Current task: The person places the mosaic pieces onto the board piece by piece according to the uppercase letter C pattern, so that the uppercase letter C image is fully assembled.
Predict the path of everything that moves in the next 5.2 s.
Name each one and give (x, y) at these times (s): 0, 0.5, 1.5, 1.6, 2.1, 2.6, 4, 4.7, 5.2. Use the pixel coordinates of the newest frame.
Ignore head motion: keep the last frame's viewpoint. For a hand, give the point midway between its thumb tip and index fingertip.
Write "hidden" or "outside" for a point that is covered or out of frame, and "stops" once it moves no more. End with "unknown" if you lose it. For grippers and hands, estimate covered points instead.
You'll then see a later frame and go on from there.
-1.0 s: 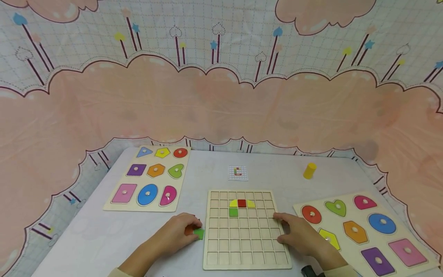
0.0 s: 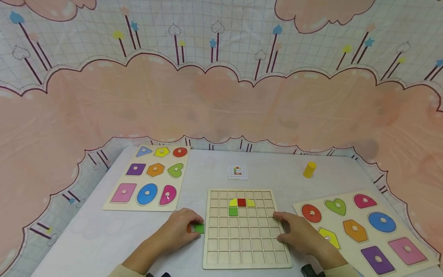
green square tile: (199, 229) (200, 229) (211, 223) (213, 224) (226, 224) (230, 222) stops
left hand: (198, 228) (195, 228) (207, 223) (209, 223) (221, 223) (226, 221) stops

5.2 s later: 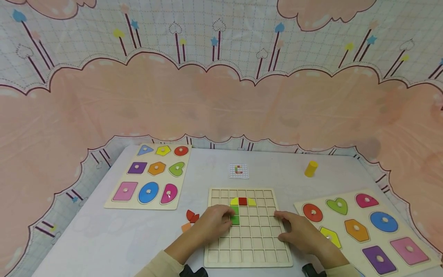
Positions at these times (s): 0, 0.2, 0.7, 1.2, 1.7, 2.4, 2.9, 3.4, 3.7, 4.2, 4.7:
left hand: (229, 218) (225, 217) (208, 216) (194, 217) (192, 216) (197, 221) (197, 218) (199, 220) stops

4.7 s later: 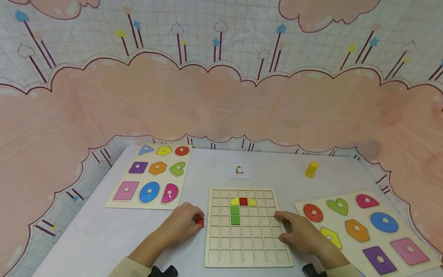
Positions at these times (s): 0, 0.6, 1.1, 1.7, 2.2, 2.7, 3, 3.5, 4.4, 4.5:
red quarter-circle tile: (200, 222) (217, 225) (227, 228) (233, 230) (236, 231) stops
left hand: (199, 222) (215, 225) (225, 227) (232, 231) (234, 230) (234, 230) (235, 229) (228, 226) (190, 224) (189, 225)

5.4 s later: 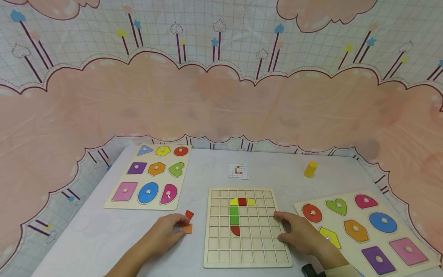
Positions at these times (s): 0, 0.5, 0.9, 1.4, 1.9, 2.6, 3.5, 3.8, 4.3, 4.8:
orange square tile: (188, 229) (188, 228) (189, 229) (198, 229) (218, 228) (236, 229) (244, 230) stops
left hand: (184, 228) (185, 229) (186, 229) (196, 228) (215, 228) (232, 229) (240, 231) (241, 232) (241, 231) (239, 229)

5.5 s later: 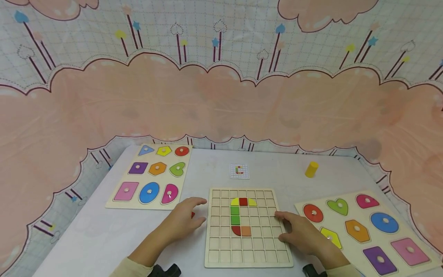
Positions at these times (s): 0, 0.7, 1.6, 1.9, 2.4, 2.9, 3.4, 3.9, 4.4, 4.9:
red quarter-circle tile: (192, 215) (190, 215) (193, 218) (194, 218) (197, 218) (198, 217) (201, 217) (216, 218) (232, 221) (244, 225)
left hand: (203, 211) (189, 215) (192, 218) (192, 218) (193, 219) (195, 219) (198, 219) (212, 219) (229, 222) (240, 225)

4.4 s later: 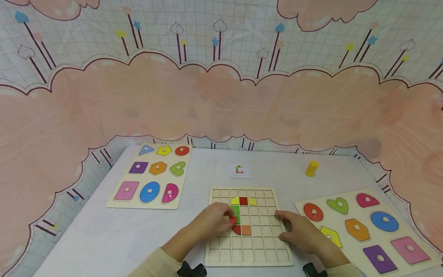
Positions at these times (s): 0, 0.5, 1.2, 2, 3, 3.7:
red quarter-circle tile: (233, 220) (244, 225) (253, 229) stops
left hand: (229, 221) (240, 224) (249, 229) stops

